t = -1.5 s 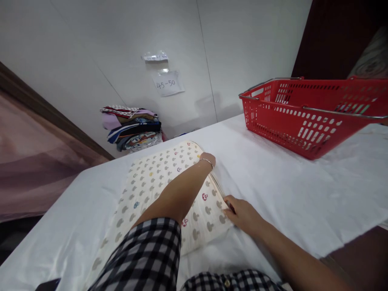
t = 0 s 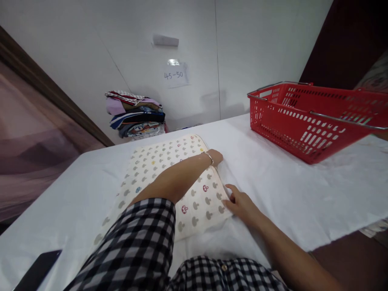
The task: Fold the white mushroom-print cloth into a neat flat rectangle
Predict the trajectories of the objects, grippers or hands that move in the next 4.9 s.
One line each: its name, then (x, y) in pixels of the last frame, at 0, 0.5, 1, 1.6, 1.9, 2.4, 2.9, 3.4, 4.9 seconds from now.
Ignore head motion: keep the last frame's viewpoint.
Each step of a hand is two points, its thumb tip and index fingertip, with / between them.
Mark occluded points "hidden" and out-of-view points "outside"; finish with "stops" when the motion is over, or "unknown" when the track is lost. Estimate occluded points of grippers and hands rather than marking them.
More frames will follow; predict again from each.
left hand: (213, 165)/(217, 166) (216, 173)/(218, 174) (219, 176)/(222, 179) (222, 183)/(225, 186) (222, 191)/(224, 192) (230, 191)/(231, 192) (233, 200)/(233, 200) (239, 215)/(231, 203) (216, 176)/(220, 176)
right hand: (226, 201)/(224, 188) (225, 201)/(225, 188) (226, 200)/(227, 190) (227, 203)/(231, 197) (228, 208)/(233, 201) (232, 207)/(236, 199) (235, 207)/(239, 199) (238, 213)/(240, 201) (240, 210)/(238, 201)

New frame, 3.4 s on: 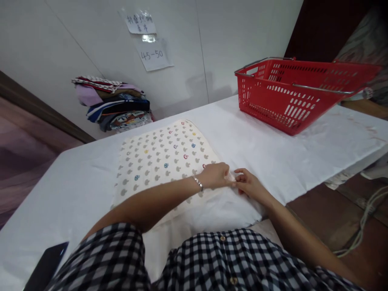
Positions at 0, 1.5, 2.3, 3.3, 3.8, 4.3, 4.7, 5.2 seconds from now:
left hand: (234, 184)/(227, 176) (211, 156)/(214, 156) (208, 152)/(209, 153) (214, 154)/(220, 150) (216, 161)/(215, 153) (218, 167)/(215, 155) stops
right hand: (233, 183)/(234, 174) (235, 180)/(232, 174) (234, 180)/(232, 181) (230, 179)/(230, 178) (219, 157)/(220, 159) (182, 131)/(179, 127) (186, 129)/(186, 127) (190, 126)/(192, 125)

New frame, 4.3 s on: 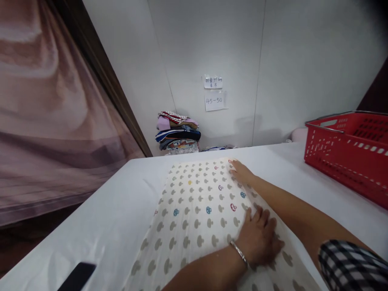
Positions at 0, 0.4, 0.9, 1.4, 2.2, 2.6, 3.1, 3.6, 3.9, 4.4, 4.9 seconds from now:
white mushroom-print cloth: (209, 217) (209, 217) (209, 215) (209, 214) (208, 225) stops
left hand: (286, 246)/(277, 220) (285, 243)/(278, 219) (286, 245)/(279, 218) (248, 196)/(250, 193) (209, 180)/(212, 177) (209, 180)/(211, 177) (206, 178)/(211, 175) (205, 178)/(212, 174) (205, 177)/(211, 174) (213, 180)/(212, 176) (213, 179)/(212, 181)
right hand: (232, 170)/(229, 164) (234, 167)/(234, 165) (238, 164)/(240, 163) (230, 164)/(229, 164) (214, 184)/(215, 184) (216, 179)/(217, 182) (215, 187)/(216, 186) (216, 183)/(215, 183) (215, 185)/(216, 185) (217, 179)/(216, 182) (217, 179)/(216, 181)

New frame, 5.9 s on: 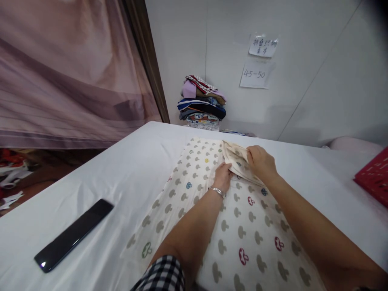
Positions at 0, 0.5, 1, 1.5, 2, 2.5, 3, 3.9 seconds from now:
left hand: (233, 164)/(232, 163) (233, 163)/(231, 163) (234, 163)/(231, 164) (236, 165)/(234, 165) (236, 166)/(236, 165) (235, 164)/(232, 158) (237, 171)/(237, 166) (194, 138)/(191, 142)
right hand: (247, 154)/(244, 155) (239, 163)/(238, 166) (237, 168)/(236, 168) (242, 161)/(241, 162) (239, 166)/(237, 167) (246, 158)/(243, 156) (267, 154)/(266, 154) (266, 154)/(265, 154)

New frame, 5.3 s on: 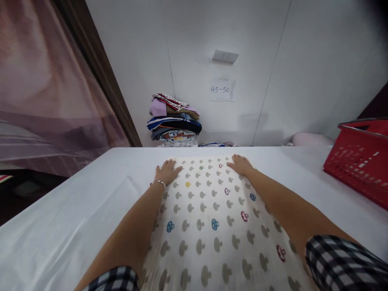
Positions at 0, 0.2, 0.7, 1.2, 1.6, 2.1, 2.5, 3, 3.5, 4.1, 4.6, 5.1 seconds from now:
white mushroom-print cloth: (215, 225) (215, 225) (213, 225) (213, 225) (213, 225) (213, 231) (214, 242) (214, 243) (218, 256) (218, 254) (215, 242) (210, 230)
left hand: (180, 167)/(176, 162) (181, 167)/(176, 162) (180, 171)/(179, 163) (183, 236)/(182, 212) outside/(178, 290) outside outside outside outside outside (254, 275)/(254, 257) (251, 277)/(254, 258)
right hand: (228, 163)/(231, 159) (230, 162)/(232, 158) (238, 172)/(239, 164) (265, 209)/(261, 194) (303, 227)/(291, 217) outside/(345, 290) outside outside outside outside (347, 278)/(344, 281) (264, 188)/(265, 188)

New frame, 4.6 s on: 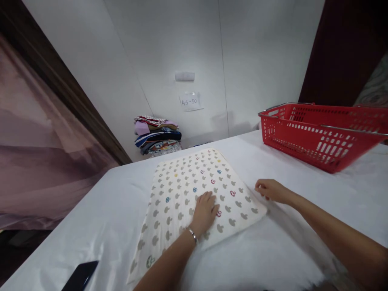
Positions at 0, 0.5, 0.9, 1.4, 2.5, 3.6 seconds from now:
left hand: (216, 205)/(217, 198) (215, 207)/(217, 199) (215, 208)/(217, 199) (215, 209)/(217, 199) (217, 212)/(218, 203) (218, 213)/(218, 202)
right hand: (256, 189)/(257, 192) (226, 164)/(228, 164) (227, 164)/(226, 165) (227, 162)/(226, 162) (227, 161)/(227, 162) (222, 156)/(224, 157)

